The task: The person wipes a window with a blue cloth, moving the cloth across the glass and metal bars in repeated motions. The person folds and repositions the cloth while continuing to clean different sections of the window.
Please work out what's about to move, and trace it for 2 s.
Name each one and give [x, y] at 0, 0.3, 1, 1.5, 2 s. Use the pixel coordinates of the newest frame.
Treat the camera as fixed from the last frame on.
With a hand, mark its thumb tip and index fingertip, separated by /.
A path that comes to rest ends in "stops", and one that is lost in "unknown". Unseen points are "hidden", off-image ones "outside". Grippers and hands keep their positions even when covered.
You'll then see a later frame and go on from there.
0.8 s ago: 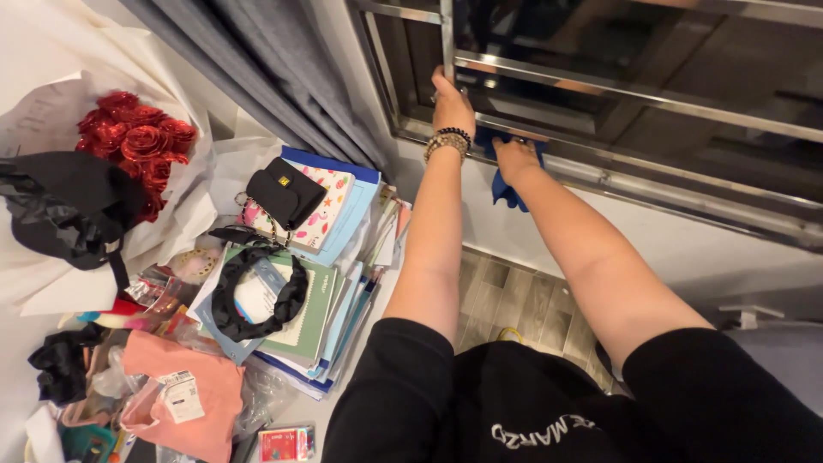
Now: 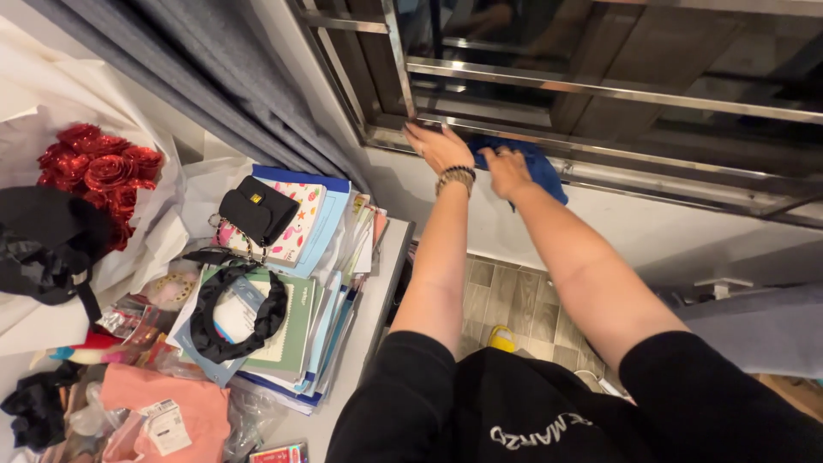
blue cloth: [530, 166] [484, 157] [578, 171] [559, 179] [532, 187]
left hand: [446, 132]/[408, 121] [430, 164]/[419, 146] [546, 161]/[543, 150] [487, 177]/[486, 162] [492, 190]/[507, 165]
right hand: [497, 173]/[483, 150] [449, 183]/[432, 158] [555, 183]/[546, 168] [510, 181]/[503, 164] [499, 190]/[498, 158]

